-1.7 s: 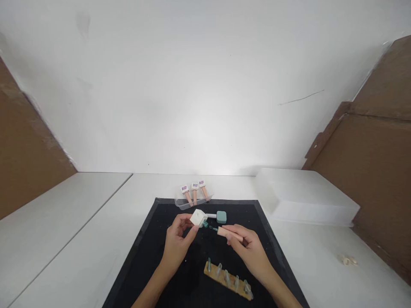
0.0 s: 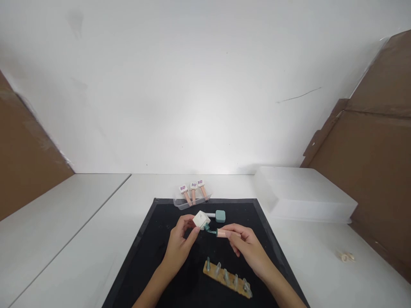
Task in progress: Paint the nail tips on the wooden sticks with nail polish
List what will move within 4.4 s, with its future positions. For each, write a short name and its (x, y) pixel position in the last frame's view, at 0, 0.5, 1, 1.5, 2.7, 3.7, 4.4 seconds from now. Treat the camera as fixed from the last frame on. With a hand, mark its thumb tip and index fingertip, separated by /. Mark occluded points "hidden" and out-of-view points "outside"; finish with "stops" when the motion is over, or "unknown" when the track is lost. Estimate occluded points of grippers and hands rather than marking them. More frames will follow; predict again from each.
white square nail polish bottle: (201, 221) (208, 220) (216, 219) (216, 220) (212, 218) stops
pink-handled nail polish brush: (226, 234) (235, 225) (240, 222) (241, 221) (230, 226) (231, 233) (227, 241)
wooden stand with nail tips: (227, 280) (227, 280) (227, 280) (227, 280) (223, 264) (221, 284) (218, 286)
left hand: (197, 225)/(196, 219) (204, 224)/(206, 217) (213, 224)/(216, 213) (210, 225)/(216, 212) (209, 266)/(207, 257) (211, 253)/(207, 256) (211, 254)/(209, 256)
right hand: (225, 230)/(218, 233) (235, 221)/(228, 225) (241, 218)/(233, 221) (241, 218)/(235, 221) (231, 223)/(227, 222) (230, 229)/(227, 232) (225, 237)/(222, 240)

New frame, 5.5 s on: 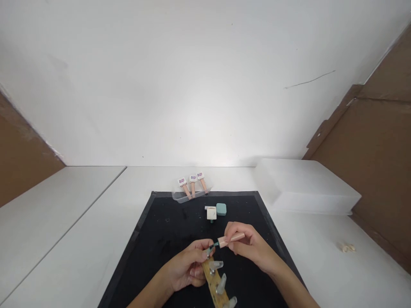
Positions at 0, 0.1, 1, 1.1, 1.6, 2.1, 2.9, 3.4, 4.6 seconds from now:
left hand: (211, 255)/(208, 254) (211, 256)/(208, 255) (210, 254)/(207, 253) (210, 254)/(206, 254) (213, 254)/(207, 253) (213, 256)/(207, 254) (216, 261)/(209, 258) (218, 263)/(211, 258) (216, 267)/(213, 258)
right hand: (226, 242)/(227, 245) (226, 243)/(227, 247) (228, 246)/(227, 242) (230, 245)/(230, 240) (229, 241)/(224, 246) (231, 226)/(228, 234) (232, 227)/(231, 240) (227, 229)/(231, 245) (224, 232)/(226, 244)

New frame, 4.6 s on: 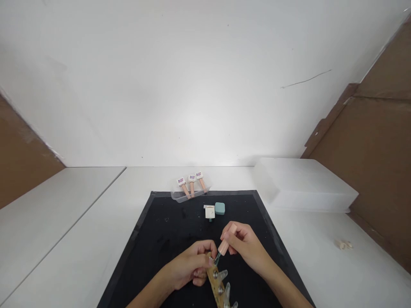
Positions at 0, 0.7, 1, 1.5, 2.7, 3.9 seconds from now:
pink-handled nail polish brush: (226, 242) (231, 235) (226, 243) (228, 237) (229, 232) (224, 230)
wooden stand with nail tips: (220, 291) (219, 292) (221, 290) (220, 292) (220, 283) (215, 282)
left hand: (215, 265)/(212, 257) (217, 268)/(212, 260) (215, 267)/(217, 255) (216, 267)/(212, 260) (210, 250)/(204, 250) (205, 247)/(205, 244)
right hand: (222, 231)/(224, 242) (226, 219)/(232, 236) (220, 232)/(225, 242) (223, 225)/(229, 238) (227, 220)/(226, 231) (224, 224)/(218, 227)

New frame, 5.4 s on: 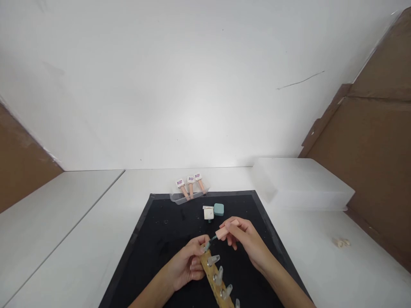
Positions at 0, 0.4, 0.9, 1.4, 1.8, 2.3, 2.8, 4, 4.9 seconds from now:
left hand: (207, 250)/(203, 249) (208, 248)/(203, 248) (207, 250)/(203, 249) (207, 252)/(204, 250) (208, 251)/(203, 250) (207, 249)/(203, 248) (208, 252)/(204, 250) (210, 258)/(207, 254) (212, 259)/(209, 254)
right hand: (224, 221)/(220, 230) (224, 226)/(218, 234) (229, 217)/(223, 224) (227, 220)/(222, 228) (225, 222)/(220, 230) (223, 223)/(218, 231) (221, 227)/(218, 237) (227, 216)/(232, 234) (223, 224)/(228, 238)

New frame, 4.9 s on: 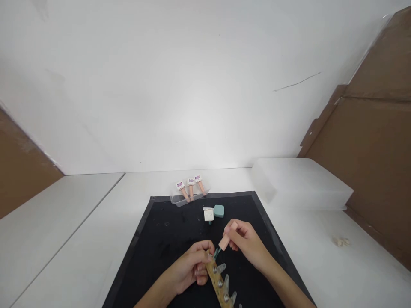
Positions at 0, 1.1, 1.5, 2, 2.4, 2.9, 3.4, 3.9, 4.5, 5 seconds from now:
pink-handled nail polish brush: (227, 239) (228, 232) (227, 237) (226, 238) (229, 230) (226, 232) (222, 237) (225, 229) (230, 222) (232, 222)
wooden stand with nail tips: (220, 287) (220, 288) (221, 288) (221, 288) (220, 288) (213, 281) (215, 284) (215, 285) (229, 265) (228, 259)
left hand: (213, 261)/(210, 255) (214, 261)/(209, 256) (215, 260)/(211, 255) (214, 261)/(211, 256) (214, 261)/(210, 257) (200, 248)/(201, 246) (202, 252)/(204, 248) (203, 252)/(203, 249) (216, 245)/(214, 247) (216, 254)/(215, 244)
right hand: (224, 226)/(228, 240) (226, 220)/(231, 236) (222, 224)/(229, 240) (224, 224)/(228, 240) (226, 218)/(231, 236) (226, 224)/(221, 231) (223, 234)/(216, 234) (225, 222)/(221, 226) (230, 214)/(227, 220) (232, 213)/(228, 220)

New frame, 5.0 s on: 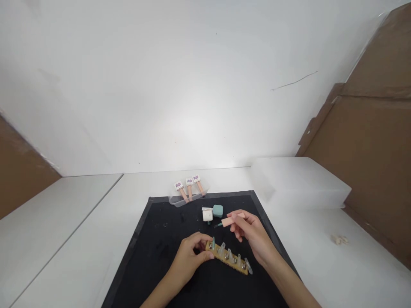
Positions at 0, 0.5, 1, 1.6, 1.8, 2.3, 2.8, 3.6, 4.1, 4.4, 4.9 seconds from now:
white square nail polish bottle: (207, 216) (207, 216) (207, 216) (208, 213) (201, 210) (198, 212) (200, 215) (202, 219) (198, 215) stops
pink-handled nail polish brush: (231, 221) (232, 220) (234, 221) (234, 221) (232, 220) (223, 229) (219, 229) (220, 231) (232, 220) (230, 222) (225, 226)
left hand: (216, 253)/(215, 244) (209, 269)/(213, 249) (200, 231)/(208, 224) (204, 219)/(205, 209) (199, 215)/(198, 206) (197, 218)/(195, 209) (199, 223)/(195, 214) (201, 225)/(199, 217) (198, 220)/(193, 213) stops
right hand: (231, 212)/(228, 219) (232, 211)/(229, 218) (233, 213)/(230, 219) (234, 213)/(231, 220) (233, 215)/(228, 217) (225, 233)/(216, 227) (223, 234)/(212, 225) (224, 234)/(212, 227) (233, 217)/(226, 216) (231, 220)/(224, 219) (227, 227)/(219, 223)

